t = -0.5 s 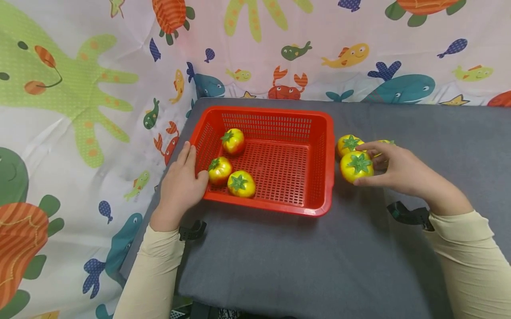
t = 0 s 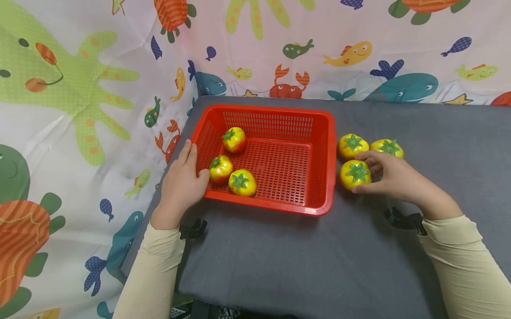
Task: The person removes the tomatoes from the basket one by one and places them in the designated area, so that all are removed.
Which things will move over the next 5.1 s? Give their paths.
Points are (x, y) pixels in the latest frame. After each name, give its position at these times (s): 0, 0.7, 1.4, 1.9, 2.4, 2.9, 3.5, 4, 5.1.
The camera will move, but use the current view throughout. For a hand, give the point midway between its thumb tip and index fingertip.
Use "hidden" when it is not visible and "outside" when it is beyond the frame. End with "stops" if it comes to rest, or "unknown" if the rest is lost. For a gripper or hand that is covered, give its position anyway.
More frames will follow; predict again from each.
right hand: (353, 175) (353, 175) (353, 173) (357, 173) (359, 169) (358, 159) (348, 140) (333, 136) (296, 136)

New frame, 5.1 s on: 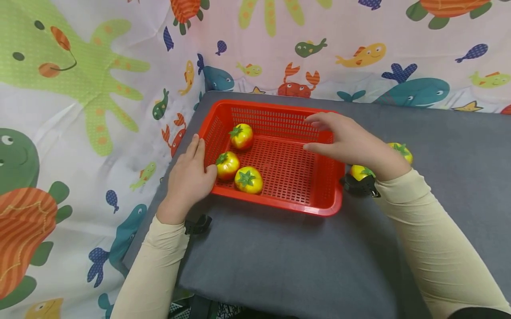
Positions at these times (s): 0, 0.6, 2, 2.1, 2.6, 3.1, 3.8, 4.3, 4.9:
right hand: (307, 136) (288, 139) (252, 147) (251, 150) (251, 160) (249, 168) (250, 179) (250, 180) (252, 176)

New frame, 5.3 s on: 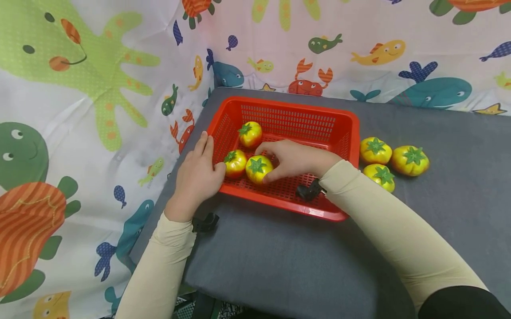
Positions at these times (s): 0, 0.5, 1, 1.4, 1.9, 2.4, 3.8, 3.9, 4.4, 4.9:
yellow tomato with green stem: (259, 169) (258, 165) (257, 164) (257, 162) (264, 161) (277, 160) (318, 158) (322, 158) (340, 155) (364, 154)
right hand: (261, 170) (260, 165) (259, 163) (259, 162) (268, 161) (280, 161) (322, 159) (326, 159) (342, 154) (367, 155)

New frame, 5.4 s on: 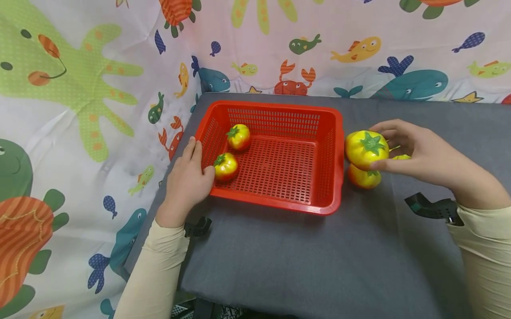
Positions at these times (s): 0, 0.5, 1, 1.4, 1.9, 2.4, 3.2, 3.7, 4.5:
yellow tomato with green stem: (366, 150) (385, 152) (404, 159) (409, 166) (406, 173) (402, 175) (395, 174) (390, 175) (380, 178)
right hand: (370, 150) (384, 153) (397, 161) (403, 169) (404, 175) (402, 177) (401, 178) (401, 176) (411, 167)

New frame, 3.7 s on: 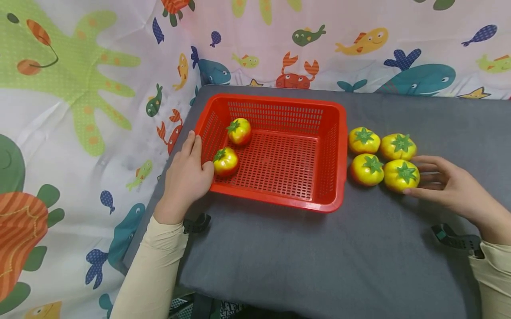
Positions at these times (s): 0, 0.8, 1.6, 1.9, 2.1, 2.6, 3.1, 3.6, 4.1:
right hand: (405, 174) (415, 165) (387, 144) (377, 140) (366, 139) (346, 136) (320, 131) (300, 134) (284, 136)

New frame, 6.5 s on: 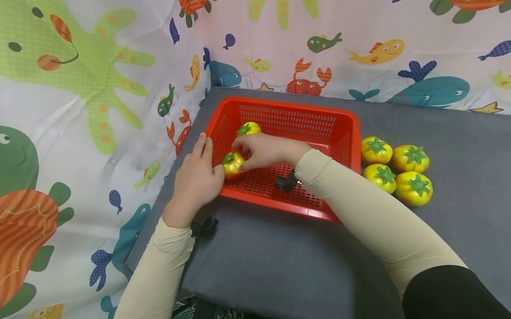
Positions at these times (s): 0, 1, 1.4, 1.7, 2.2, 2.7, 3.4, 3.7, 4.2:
yellow-red tomato with green stem: (233, 166) (229, 168) (230, 171) (231, 171) (232, 167) (232, 162) (237, 160) (240, 159) (243, 155)
right hand: (238, 161) (230, 167) (231, 169) (232, 168) (234, 166) (235, 161) (241, 159) (244, 159) (247, 155)

